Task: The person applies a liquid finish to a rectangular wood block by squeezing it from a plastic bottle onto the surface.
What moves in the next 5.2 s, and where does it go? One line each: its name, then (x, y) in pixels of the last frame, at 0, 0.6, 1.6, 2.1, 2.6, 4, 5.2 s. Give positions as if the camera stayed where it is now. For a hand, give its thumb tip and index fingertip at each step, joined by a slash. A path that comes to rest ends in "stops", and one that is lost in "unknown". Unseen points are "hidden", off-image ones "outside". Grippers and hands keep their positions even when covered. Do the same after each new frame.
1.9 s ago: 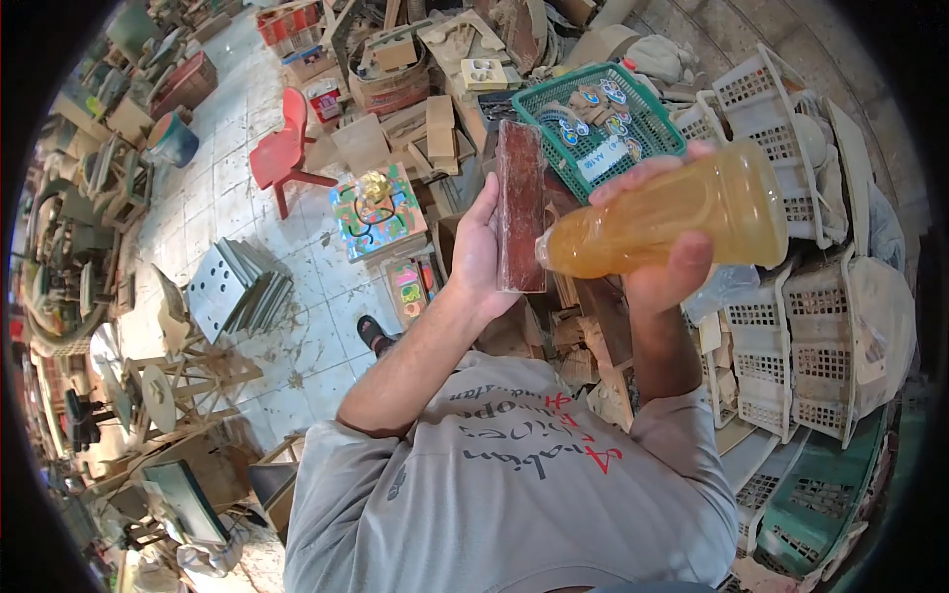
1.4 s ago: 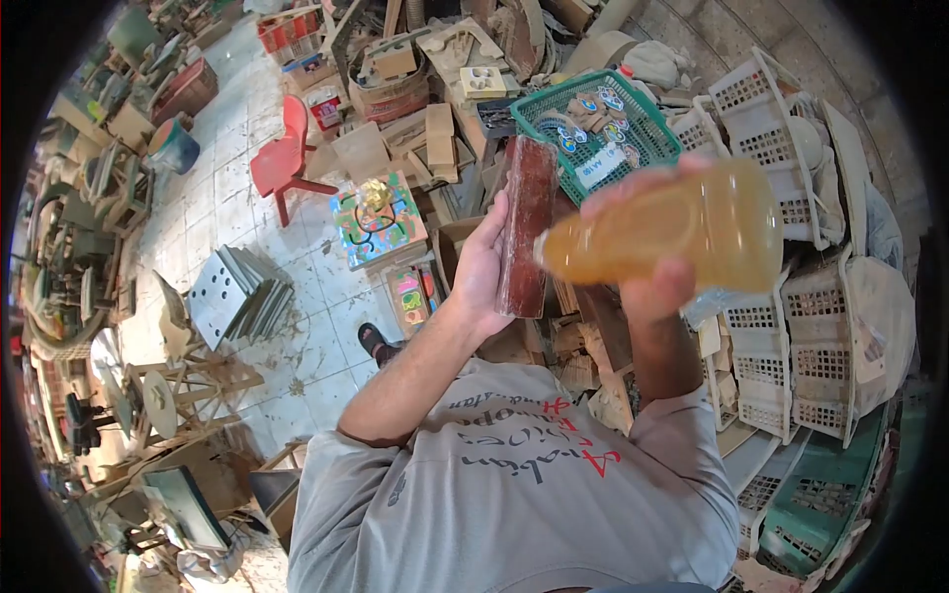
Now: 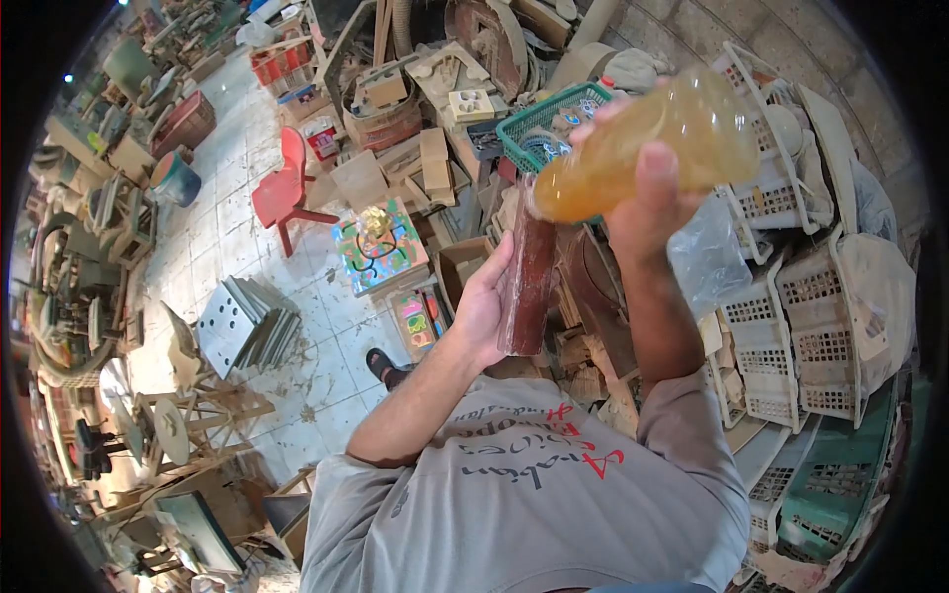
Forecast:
reddish-brown rectangular wood block: (528, 267) (525, 267) (519, 241) (507, 230) (508, 231) (488, 229) (526, 260)
plastic squeeze bottle of amber liquid: (645, 151) (673, 156) (647, 218) (635, 263) (619, 199) (612, 282) (623, 118)
left hand: (502, 236)/(546, 239) (497, 239)/(542, 237) (493, 209)/(541, 210) (485, 205)/(528, 197) (484, 203)/(531, 201) (456, 209)/(500, 200) (495, 232)/(540, 243)
right hand: (633, 172)/(646, 93) (658, 162)/(680, 107) (632, 257)/(628, 140) (610, 314)/(617, 177) (619, 229)/(617, 125) (668, 324)/(639, 200) (620, 104)/(621, 70)

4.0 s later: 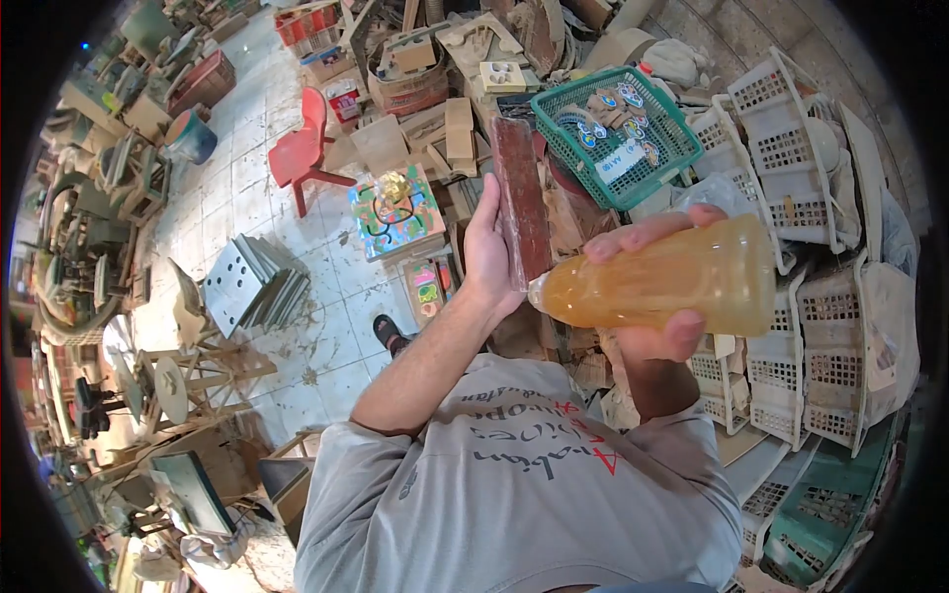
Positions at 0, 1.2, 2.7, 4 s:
reddish-brown rectangular wood block: (520, 203) (558, 240) (537, 214) (514, 192)
plastic squeeze bottle of amber liquid: (660, 277) (686, 105) (671, 161) (686, 267)
left hand: (488, 179)/(536, 174) (528, 207)/(574, 224) (503, 179)/(550, 175) (484, 166)/(526, 160)
right hand: (715, 332)/(693, 193) (686, 89)/(685, 55) (674, 174)/(676, 91) (701, 336)/(699, 176)

